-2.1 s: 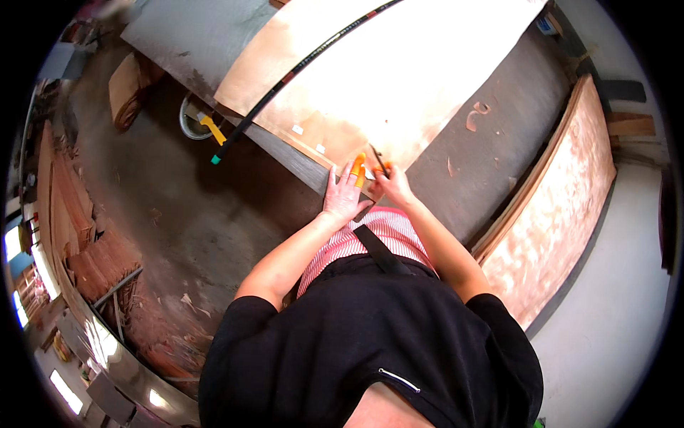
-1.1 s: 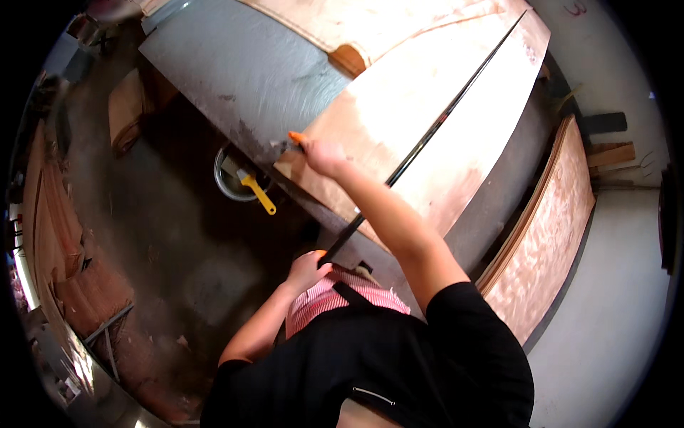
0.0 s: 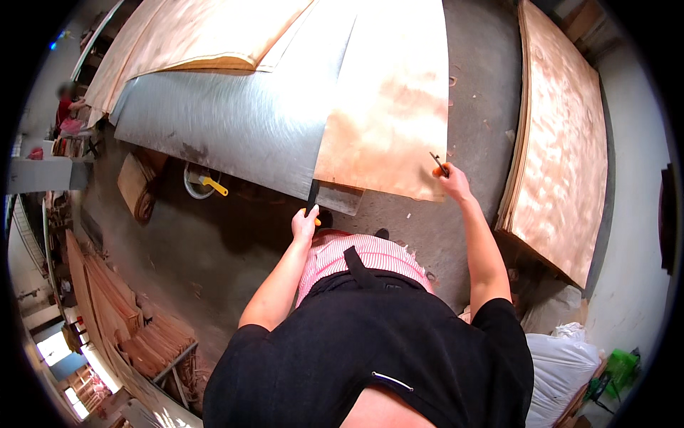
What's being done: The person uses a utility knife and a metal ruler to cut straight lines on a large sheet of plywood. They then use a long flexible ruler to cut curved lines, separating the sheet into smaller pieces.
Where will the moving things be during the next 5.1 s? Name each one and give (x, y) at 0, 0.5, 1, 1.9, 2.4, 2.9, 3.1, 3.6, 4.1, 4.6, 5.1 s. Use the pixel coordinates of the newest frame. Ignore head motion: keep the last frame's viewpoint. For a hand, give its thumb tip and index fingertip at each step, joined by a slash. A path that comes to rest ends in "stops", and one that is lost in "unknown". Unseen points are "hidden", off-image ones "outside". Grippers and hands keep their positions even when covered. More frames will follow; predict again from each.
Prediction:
long black flexible rod: (313, 193) (319, 194) (320, 196) (324, 198) (374, 226) (484, 254) (523, 279) (569, 292) (583, 305) (587, 314) (590, 308)
black utility knife: (440, 165) (363, 180) (374, 210) (367, 186) (387, 176) (517, 224) (554, 249) (587, 263) (600, 278) (600, 292) (598, 286)
large wood veneer sheet: (387, 80) (383, 88) (379, 92) (378, 89) (414, 16) (500, 81) (540, 104) (552, 119) (584, 166) (598, 188) (596, 184)
left hand: (317, 207)/(317, 214) (322, 206)/(322, 213) (324, 210)/(323, 216) (326, 209)/(326, 216) (353, 227)/(357, 224) (396, 218)/(391, 220) (429, 217)/(422, 219) (470, 195)/(460, 207) (505, 210)/(507, 210) (526, 240)/(525, 239) (539, 240)/(537, 238)
right hand: (442, 176)/(440, 172) (366, 186)/(370, 181) (366, 216)/(373, 210) (355, 197)/(367, 189) (372, 182)/(384, 178) (509, 217)/(507, 223) (548, 245)/(546, 250) (579, 262)/(579, 265) (594, 277)/(593, 282) (597, 292)/(596, 292) (597, 286)/(597, 286)

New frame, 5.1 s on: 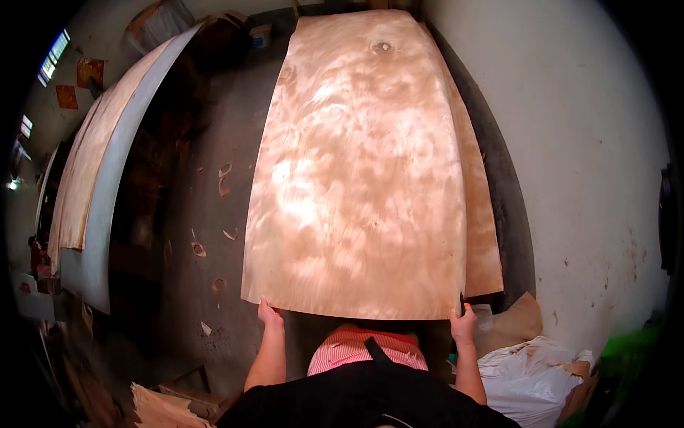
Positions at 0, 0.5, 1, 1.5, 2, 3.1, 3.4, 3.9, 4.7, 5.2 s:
long black flexible rod: (453, 351) (454, 339) (466, 321) (455, 320) (449, 320) (435, 326) (440, 338) (481, 338) (428, 202) (396, 243)
black utility knife: (462, 305) (460, 294) (470, 286) (458, 292) (452, 291) (440, 299) (449, 311) hidden hidden hidden
large wood veneer sheet: (358, 160) (352, 160) (354, 184) (345, 183) (356, 200) (360, 255) (360, 250) (374, 206) (372, 160) (372, 160)
left hand: (261, 295)/(265, 293) (269, 292)/(273, 290) (284, 298)/(291, 298) (289, 298)/(291, 300) (288, 299)/(291, 301) (326, 304)/(330, 305) (326, 301)/(325, 301) (315, 303)/(314, 305) (337, 298)/(336, 296) (324, 332)/(322, 331)
right hand: (454, 309)/(461, 305) (453, 299)/(460, 295) (460, 290)/(471, 284) (451, 298)/(464, 291) (445, 298)/(457, 294) (433, 303)/(446, 298) (439, 312)/(447, 312) (472, 360)/(476, 364) (413, 381)/(421, 384) outside

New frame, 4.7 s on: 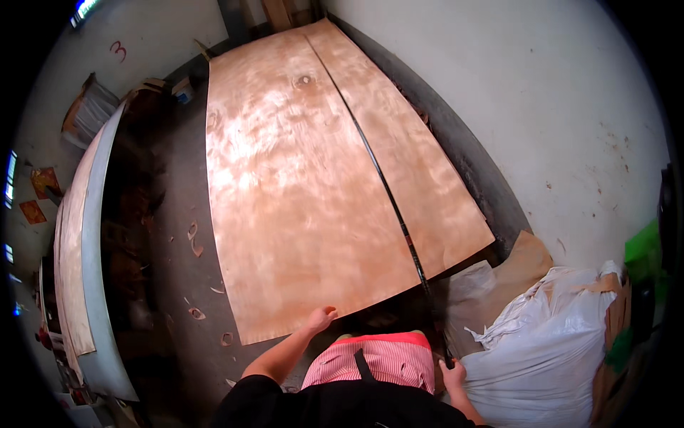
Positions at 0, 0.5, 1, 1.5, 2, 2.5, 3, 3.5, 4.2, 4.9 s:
long black flexible rod: (385, 187) (366, 239) (355, 269) (372, 278) (372, 281) (315, 287) (406, 280) (392, 287) (432, 286) (204, 316)
small ring-shaped veneer scrap: hidden (294, 94) (294, 94) (294, 94) (267, 117) (295, 108) (325, 99) (334, 94) (400, 76) hidden
left hand: (334, 312)/(333, 311) (334, 349)/(333, 348) (389, 323)/(394, 330) (415, 375)/(421, 382) (413, 364)/(418, 371) (380, 380)/(386, 386) (429, 384)/(426, 389) (414, 382)/(412, 385) (437, 353)/(432, 353) (247, 360)/(251, 351)
right hand: (441, 362)/(450, 362) outside outside outside outside outside outside outside outside outside

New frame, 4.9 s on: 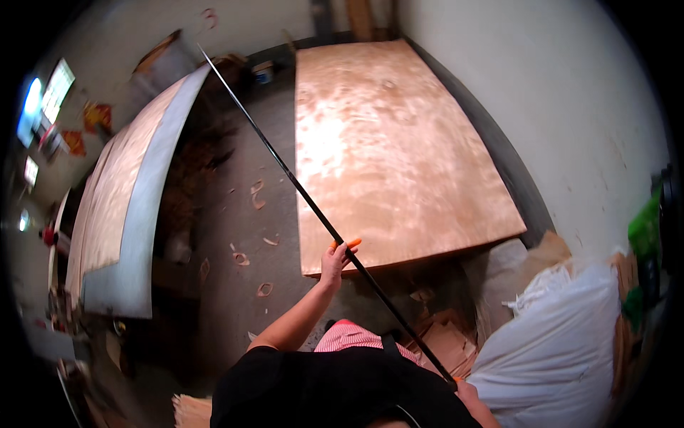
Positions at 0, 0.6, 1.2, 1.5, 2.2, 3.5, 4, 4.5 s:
long black flexible rod: (310, 203) (215, 238) (194, 204) (178, 177) (137, 177) (126, 183) (141, 167) (155, 161)
black utility knife: hidden (333, 344) (225, 236) (188, 190) (166, 198) hidden (162, 208) (155, 194)
large wood veneer sheet: (118, 177) (118, 177) (118, 177) (118, 177) (118, 177) (92, 224) (107, 216) (109, 210)
left hand: (345, 244)/(346, 240) (240, 292)/(244, 284) (188, 307)/(193, 307) (169, 289)/(172, 288) (129, 256)/(121, 258) (107, 246)/(109, 246) (148, 276)/(151, 276) (150, 295)/(154, 304)
right hand: (451, 389)/(451, 382) (325, 345)/(327, 350) (218, 239)/(223, 250) (185, 191)/(185, 201) (165, 200)/(167, 211) (153, 203)/(157, 213) (160, 204)/(161, 213) (152, 200)/(153, 206)

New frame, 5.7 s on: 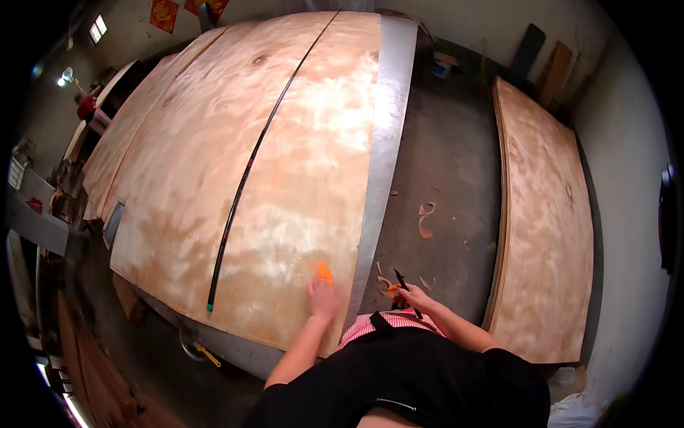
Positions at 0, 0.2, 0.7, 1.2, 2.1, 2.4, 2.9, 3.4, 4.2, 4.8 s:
black utility knife: (404, 286) (413, 286) (437, 277) (422, 285) (421, 357) (424, 352) (437, 320) hidden hidden (460, 142)
narrow veneer offcut strip: hidden hidden hidden hidden outside outside outside (414, 340) (414, 143) (389, 110)
left hand: (338, 293)/(326, 274) (361, 298)/(344, 281) (354, 306)/(335, 295) (397, 372)/(381, 371) outside outside outside (422, 333)/(416, 335) (409, 142)/(405, 142) (389, 104)/(386, 108)
right hand: (398, 287)/(391, 289) (406, 288)/(400, 289) (434, 281)/(428, 286) (420, 290)/(418, 296) (425, 362)/(426, 361) (428, 357)/(429, 355) (441, 327)/(441, 325) (472, 270)/(472, 274) (450, 199)/(451, 205) (459, 145)/(457, 146)

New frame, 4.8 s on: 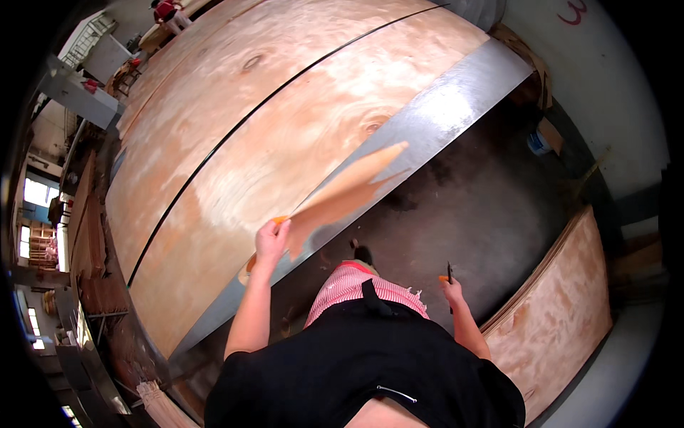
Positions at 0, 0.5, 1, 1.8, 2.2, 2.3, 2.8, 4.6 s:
black utility knife: (450, 276) (468, 217) (444, 108) (463, 101) (456, 100) (452, 111) (462, 144) (421, 135)
large wood veneer sheet: (256, 123) (256, 123) (256, 123) (309, 69) (297, 91) (291, 93) (307, 96) (307, 96)
narrow veneer offcut strip: (326, 203) (316, 113) (315, 126) stops
left hand: (286, 220)/(285, 219) (294, 118)/(286, 119) (337, 176)/(317, 171) (362, 180)/(333, 177) (368, 179)/(340, 175) (367, 179)/(340, 174) (360, 176)/(338, 172) (399, 171)/(377, 155)
right hand: (443, 280)/(441, 278) (464, 220)/(460, 216) (448, 110)/(437, 100) (472, 102)/(461, 88) (458, 104)/(451, 92) (454, 115)/(447, 104) (460, 147)/(455, 144) (417, 139)/(414, 142)

